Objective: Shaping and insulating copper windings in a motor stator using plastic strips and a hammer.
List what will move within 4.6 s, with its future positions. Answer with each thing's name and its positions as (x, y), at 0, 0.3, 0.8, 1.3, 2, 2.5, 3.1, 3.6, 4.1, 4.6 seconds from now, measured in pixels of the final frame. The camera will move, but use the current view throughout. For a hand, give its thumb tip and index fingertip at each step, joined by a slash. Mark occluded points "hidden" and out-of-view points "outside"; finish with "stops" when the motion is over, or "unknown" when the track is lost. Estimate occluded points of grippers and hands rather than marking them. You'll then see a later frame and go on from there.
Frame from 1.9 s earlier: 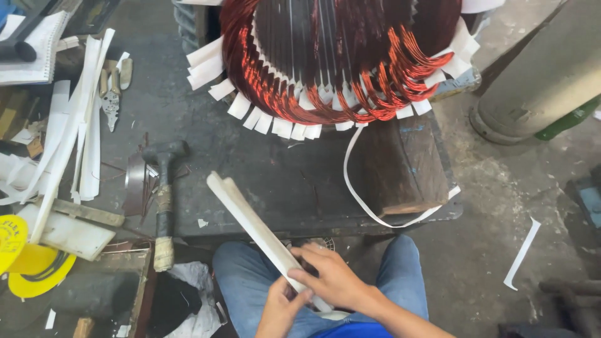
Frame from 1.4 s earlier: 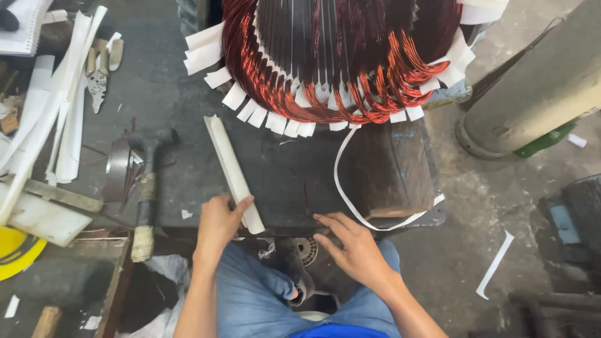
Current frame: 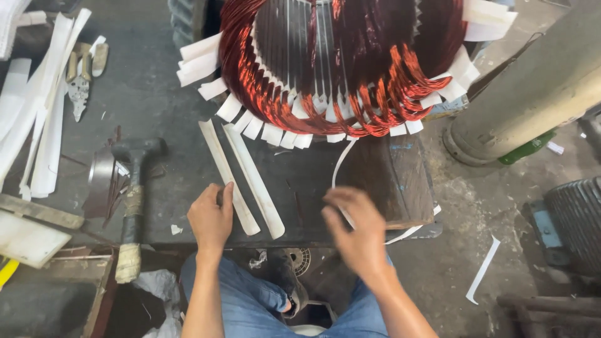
long white ribbon: (347, 218) (339, 212) (431, 191) (423, 158) stops
right hand: (323, 206)/(325, 200) (327, 175)/(332, 160) (460, 218)/(455, 197) (467, 172)/(479, 160) (374, 175)/(376, 176) (378, 177)/(381, 179) (378, 177)/(380, 180) (295, 168)/(301, 140) (279, 131)/(293, 103) (281, 133)/(294, 103)

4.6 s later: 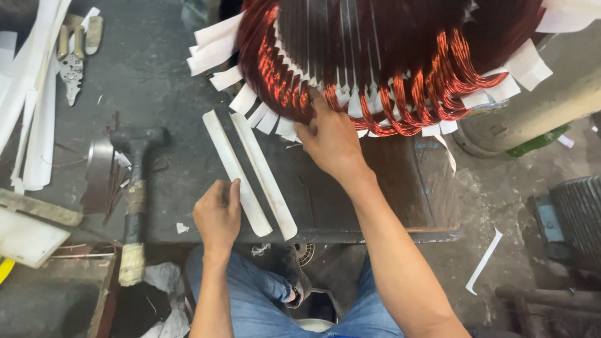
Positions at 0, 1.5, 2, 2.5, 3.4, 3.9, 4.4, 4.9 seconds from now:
right hand: (298, 127)/(312, 94) (288, 144)/(312, 93) (290, 144)/(311, 93) (290, 145)/(310, 92) (293, 141)/(312, 86) (296, 142)/(312, 87) (298, 167)/(312, 120) (318, 203)/(314, 188)

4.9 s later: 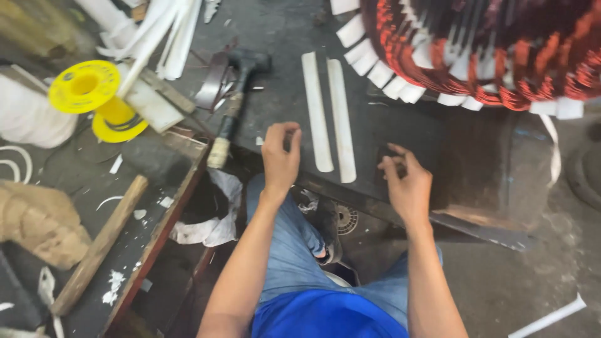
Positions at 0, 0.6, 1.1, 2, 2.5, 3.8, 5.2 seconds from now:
flat glossy dark brown strip: (213, 83) (221, 73) (338, 112) (423, 62) (424, 51) (381, 138) (373, 146)
left hand: (291, 129)/(292, 125) (215, 85)/(201, 80) (335, 128)/(326, 123) (296, 93)/(298, 101) (294, 93)/(298, 102) (301, 98)/(299, 105) (419, 94)/(424, 66)
right hand: (386, 161)/(387, 146) (383, 161)/(381, 155) (365, 159)/(370, 146) (408, 95)/(398, 103) (409, 79)/(401, 84) (389, 157)/(392, 162) (383, 158)/(394, 150)

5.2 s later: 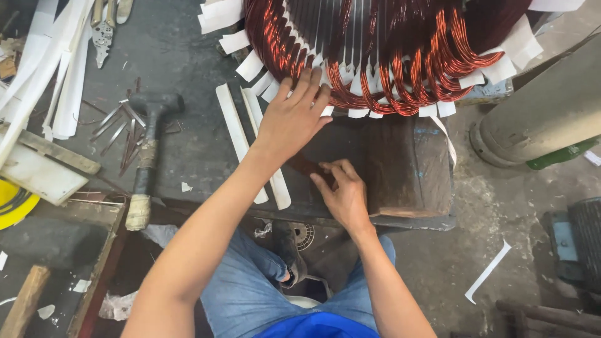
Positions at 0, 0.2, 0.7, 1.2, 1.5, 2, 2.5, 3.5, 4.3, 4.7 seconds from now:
white folded plastic strip: (237, 136) (237, 136) (237, 136) (239, 153) (253, 154) (293, 169) stops
white folded plastic strip: (274, 174) (274, 174) (274, 174) (269, 149) (273, 148) (276, 132) (303, 123) (308, 113) (303, 144) (304, 139)
left hand: (328, 114)/(325, 89) (325, 106)/(326, 80) (294, 126)/(293, 100) (253, 167)/(251, 169) (273, 172)/(263, 169) (295, 132)/(271, 112) (316, 103)/(297, 80) (307, 76)/(305, 71) (310, 111)/(304, 92) (308, 110)/(303, 92)
right hand: (313, 178)/(321, 167) (317, 174)/(321, 167) (317, 176)/(320, 175) (283, 195)/(289, 191) (311, 203)/(314, 202) (316, 216)/(312, 213) (299, 191)/(294, 189) (304, 168)/(304, 175) (295, 208)/(290, 211) (302, 203)/(295, 206)

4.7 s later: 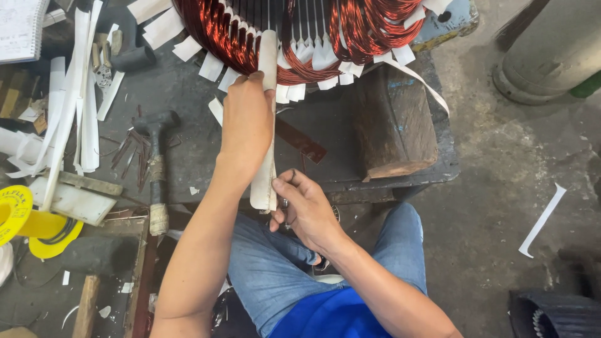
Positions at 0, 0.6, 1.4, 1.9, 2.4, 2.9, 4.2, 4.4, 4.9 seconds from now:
white folded plastic strip: (219, 113) (219, 113) (219, 113) (219, 113) (219, 113) (219, 113) (306, 156) (307, 165) (307, 137)
white folded plastic strip: (267, 122) (265, 64) (268, 44) (270, 26) (262, 19) (250, 8) stops
left hand: (269, 95)/(261, 79) (269, 39)/(273, 49) outside/(287, 3) (254, 52)/(264, 46) unknown
right hand: (275, 181)/(271, 185) (300, 161)/(296, 160) (300, 166)/(302, 165) (300, 167)/(301, 165) (300, 167)/(301, 165) (298, 172)/(302, 167) (331, 211)/(332, 177) (347, 218)/(345, 178) (321, 170)/(330, 146)

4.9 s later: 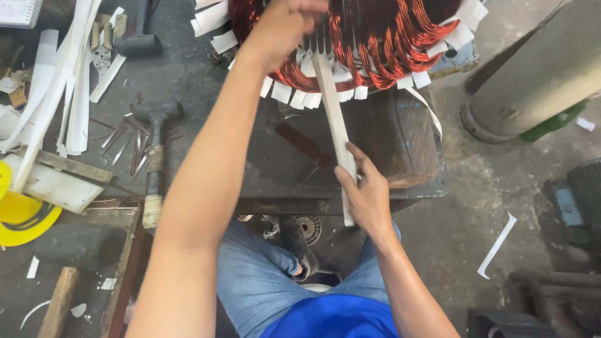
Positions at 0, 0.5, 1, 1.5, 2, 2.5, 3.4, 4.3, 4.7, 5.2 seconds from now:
white folded plastic strip: (338, 136) (320, 126) (311, 85) (314, 66) (315, 59) (311, 47) (312, 40) (311, 30) (314, 30) (310, 16)
left hand: (308, 25)/(325, 7) (289, 24)/(318, 14) (285, 41)/(326, 17) (290, 50)/(305, 50) (302, 35)/(302, 47) (294, 31)/(296, 37) (291, 47)/(289, 46) (295, 49)/(294, 51) (284, 42)/(289, 47) (296, 31)/(294, 37)
right hand: (340, 170)/(348, 150) (318, 147)/(323, 136) (300, 101)/(312, 85) (307, 88)/(315, 74) (298, 99)/(309, 70) (308, 101)/(301, 70) (319, 75)/(307, 52) (325, 73)/(310, 42) (323, 72)/(306, 45) (313, 63)/(305, 40)

